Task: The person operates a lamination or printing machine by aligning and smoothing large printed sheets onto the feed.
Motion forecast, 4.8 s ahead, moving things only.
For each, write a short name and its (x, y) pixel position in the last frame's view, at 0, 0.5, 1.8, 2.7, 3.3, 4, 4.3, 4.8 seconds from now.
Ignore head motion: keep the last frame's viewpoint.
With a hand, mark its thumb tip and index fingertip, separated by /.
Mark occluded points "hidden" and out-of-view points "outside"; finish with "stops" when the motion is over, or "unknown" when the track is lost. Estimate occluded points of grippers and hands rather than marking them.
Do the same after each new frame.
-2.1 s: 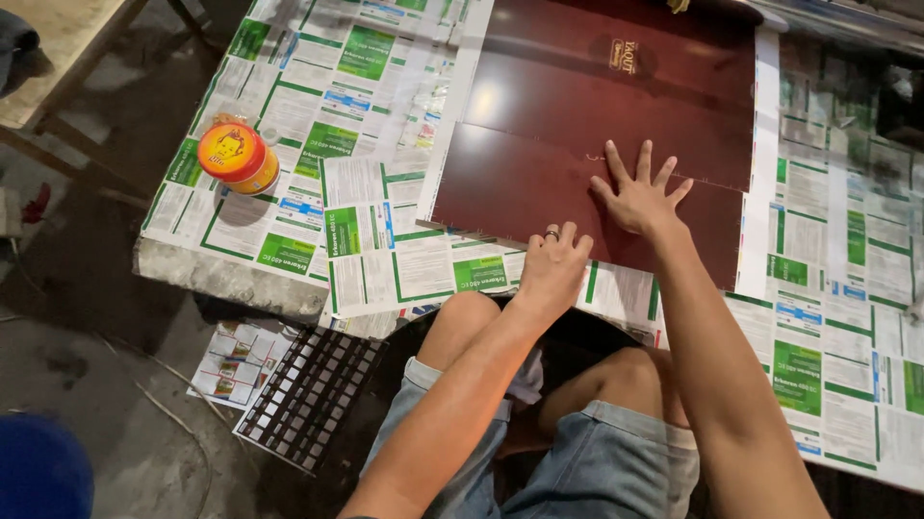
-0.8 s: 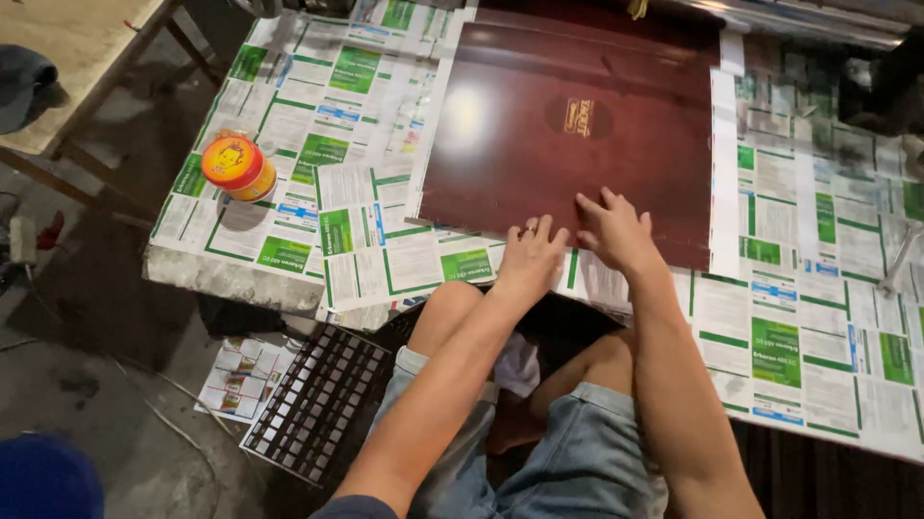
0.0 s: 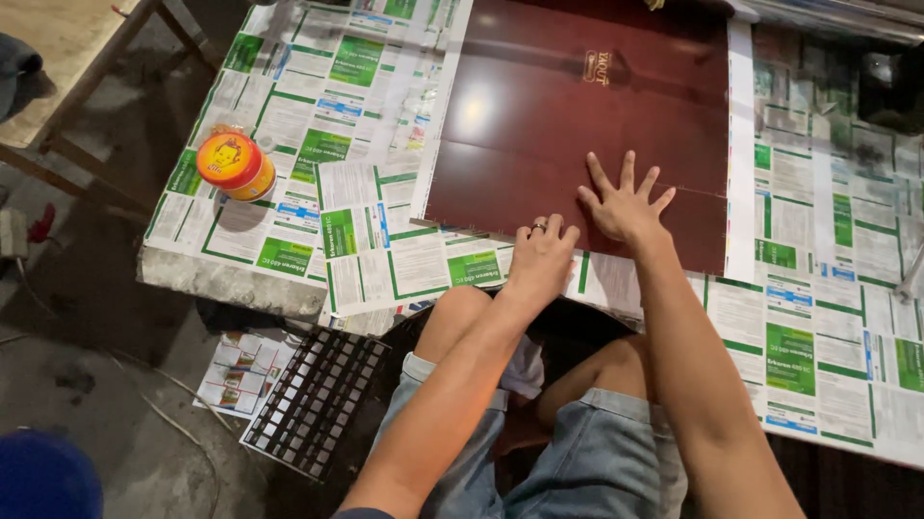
maroon printed sheet with gold logo: (589, 75) (593, 51) (617, 3) hidden hidden hidden hidden hidden
maroon printed sheet with gold logo: (566, 199) (566, 199) (596, 117) (594, 68) (618, 30) (618, 30) hidden hidden
maroon printed sheet with gold logo: hidden hidden hidden (561, 170) (561, 170) (610, 130) (601, 118) (598, 77)
left hand: (572, 265)/(569, 238) (560, 247)/(566, 229) (570, 270)/(568, 241) (555, 254)/(565, 228) (563, 239)/(567, 226) (570, 268)/(571, 244) (573, 266)/(570, 243) (567, 257)/(568, 241)
right hand: (579, 191)/(592, 156) (583, 158)/(601, 125) (578, 234)/(585, 198) (581, 178)/(597, 141) (582, 249)/(586, 186) (594, 245)/(597, 197) (581, 232)/(589, 197) (580, 189)/(597, 150)

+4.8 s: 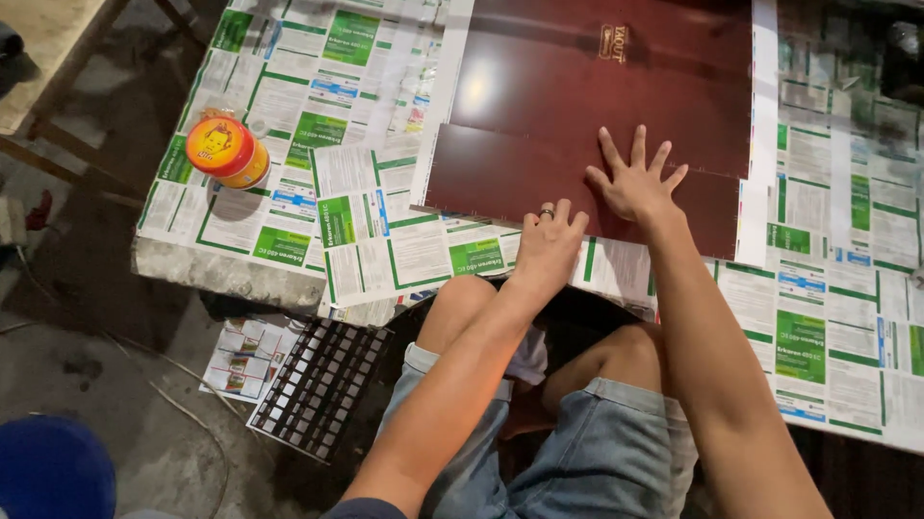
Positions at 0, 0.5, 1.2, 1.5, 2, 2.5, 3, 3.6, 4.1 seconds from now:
maroon printed sheet with gold logo: (606, 52) (609, 28) (632, 8) (632, 8) hidden hidden hidden hidden hidden
maroon printed sheet with gold logo: (575, 185) (575, 185) (600, 114) (606, 104) (604, 81) (598, 50) (605, 17) outside hidden
maroon printed sheet with gold logo: hidden hidden hidden hidden (576, 190) (576, 190) (576, 190) (590, 135) (606, 95)
left hand: (572, 243)/(573, 227) (571, 236)/(577, 209) (579, 219)/(585, 200) (580, 253)/(587, 234) (582, 249)/(586, 226) (584, 255)/(581, 232) (578, 241)/(582, 209) (561, 232)/(562, 214) (555, 255)/(559, 229)
right hand: (586, 171)/(604, 130) (588, 138)/(612, 101) (618, 230)/(616, 177) (615, 210)/(611, 172) (596, 215)/(607, 173) (591, 173)/(610, 134) (587, 150)/(616, 109) (601, 251)/(600, 195) (597, 216)/(596, 173)

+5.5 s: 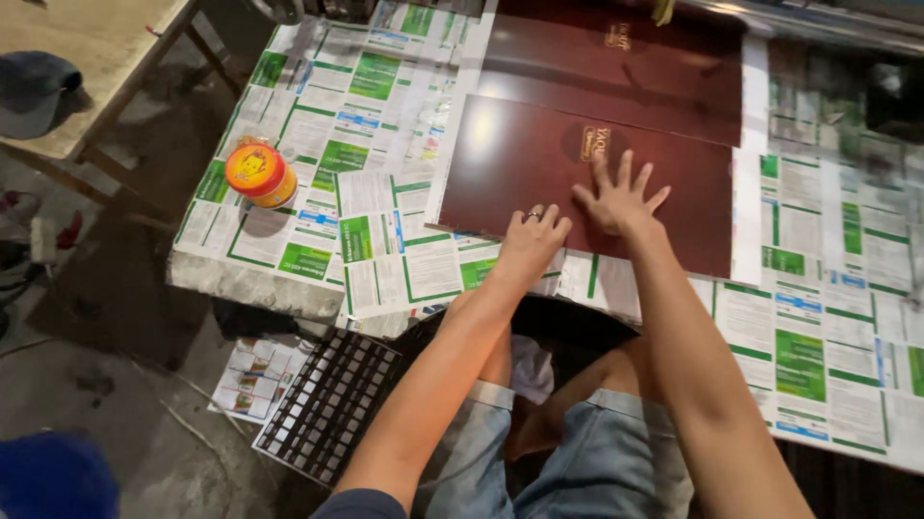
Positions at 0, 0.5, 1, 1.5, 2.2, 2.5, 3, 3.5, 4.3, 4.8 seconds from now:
maroon printed sheet with gold logo: (612, 50) (632, 27) (632, 27) hidden hidden hidden hidden hidden hidden hidden
maroon printed sheet with gold logo: (586, 161) (593, 145) (606, 126) (616, 98) (624, 58) (649, 28) (649, 28) (649, 28) hidden hidden
maroon printed sheet with gold logo: hidden hidden (584, 227) (584, 227) (584, 227) (584, 227) (617, 133) (610, 127) (610, 71) (621, 41)
left hand: (550, 240)/(560, 225) (557, 227)/(565, 212) (560, 262)/(565, 243) (560, 262)/(562, 240) (546, 245)/(561, 220) (549, 239)/(560, 219) (559, 229)/(575, 206) (558, 260)/(561, 236) (561, 258)/(564, 237) (556, 249)/(564, 217)
right hand: (574, 188)/(600, 152) (607, 249)/(603, 199) (593, 238)/(591, 193) (577, 207)/(589, 173) (582, 161)/(600, 130) (572, 195)/(590, 161) (613, 228)/(610, 186) (574, 247)/(585, 205) (581, 186)/(599, 151) (571, 199)/(599, 156)

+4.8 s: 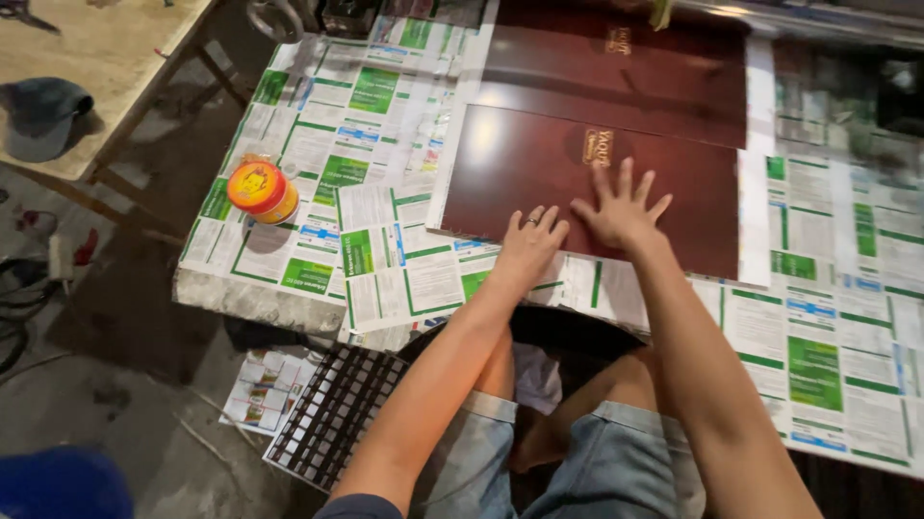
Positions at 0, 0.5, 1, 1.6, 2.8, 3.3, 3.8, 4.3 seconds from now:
maroon printed sheet with gold logo: (614, 50) (630, 23) (630, 23) hidden hidden hidden hidden hidden
maroon printed sheet with gold logo: (592, 166) (612, 161) (619, 132) (612, 93) hidden hidden hidden hidden
maroon printed sheet with gold logo: hidden hidden (583, 223) (583, 223) (583, 223) (583, 223) (588, 144) (609, 143)
left hand: (557, 255)/(563, 223) (555, 235)/(566, 216) (566, 267)/(571, 244) (568, 269)/(572, 247) (617, 312)/(611, 303) (627, 405)/(621, 388) (584, 240)/(576, 202) (562, 245)/(565, 213)
right hand: (571, 205)/(598, 161) (602, 251)/(594, 209) (588, 242)/(594, 199) (581, 204)/(596, 169) (719, 408)/(722, 393) (705, 390)/(708, 388) (650, 196)/(662, 186) (602, 221)/(614, 193)

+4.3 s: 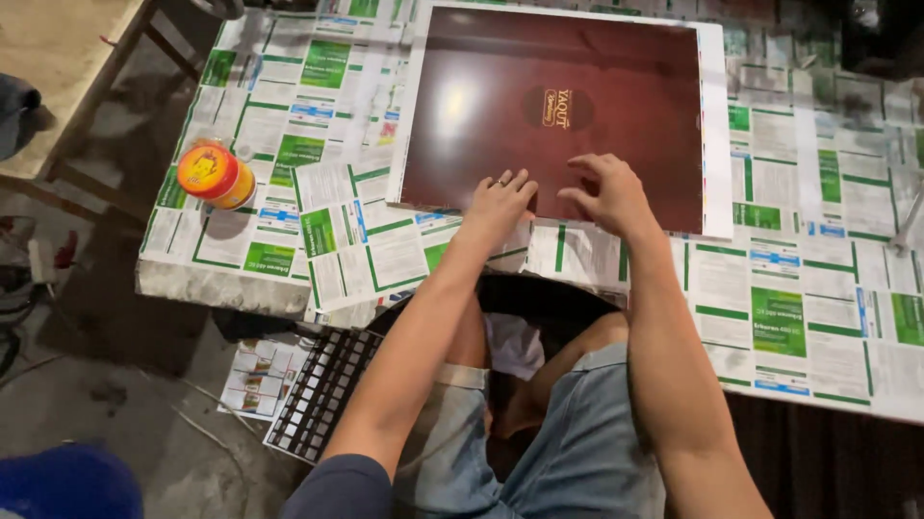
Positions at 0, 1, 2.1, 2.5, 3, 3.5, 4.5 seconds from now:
maroon printed sheet with gold logo: (556, 112) (552, 73) (551, 12) (551, 12) hidden hidden hidden
maroon printed sheet with gold logo: hidden (539, 184) (539, 184) (548, 116) (553, 93) (550, 82) (560, 21)
left hand: (530, 220)/(530, 187) (539, 231)/(534, 206) (533, 223)/(534, 184) (524, 208)/(527, 194) (550, 208)/(557, 196) (537, 227)/(534, 204) (530, 219)/(532, 190)
right hand: (561, 193)/(572, 163) (545, 181)/(554, 146) (540, 184)/(548, 145) (559, 245)/(557, 170) (589, 176)/(575, 143) (550, 205)/(558, 168) (545, 183)/(568, 143)

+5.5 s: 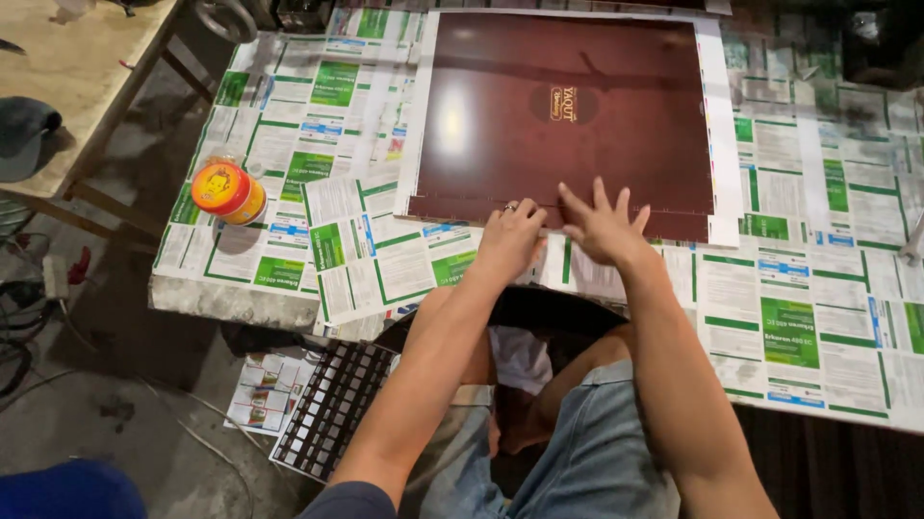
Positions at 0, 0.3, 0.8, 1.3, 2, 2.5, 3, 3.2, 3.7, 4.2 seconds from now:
maroon printed sheet with gold logo: (562, 110) (563, 89) (555, 61) (559, 38) (462, 16) hidden hidden hidden hidden hidden
maroon printed sheet with gold logo: (556, 216) (556, 216) (556, 216) (556, 216) (511, 146) (541, 119) (553, 81) (555, 74) (558, 50) (570, 23)
maroon printed sheet with gold logo: hidden hidden hidden hidden hidden hidden (537, 177) (537, 177) (537, 177) (541, 135)
left hand: (542, 239)/(542, 217) (542, 239)/(540, 219) (539, 233)/(541, 210) (545, 231)/(542, 198) (558, 221)/(557, 204) (539, 242)/(544, 229) (539, 238)/(537, 221) (537, 240)/(542, 211) (532, 236)/(535, 204) (530, 219)/(537, 204)
right hand: (564, 230)/(563, 186) (555, 204)/(561, 172) (553, 172)/(564, 141) (547, 174)/(567, 137) (604, 216)/(592, 188) (571, 227)/(570, 177) (552, 192)/(563, 159) (552, 186)/(564, 153) (552, 160)/(568, 128) (565, 251)/(560, 185)

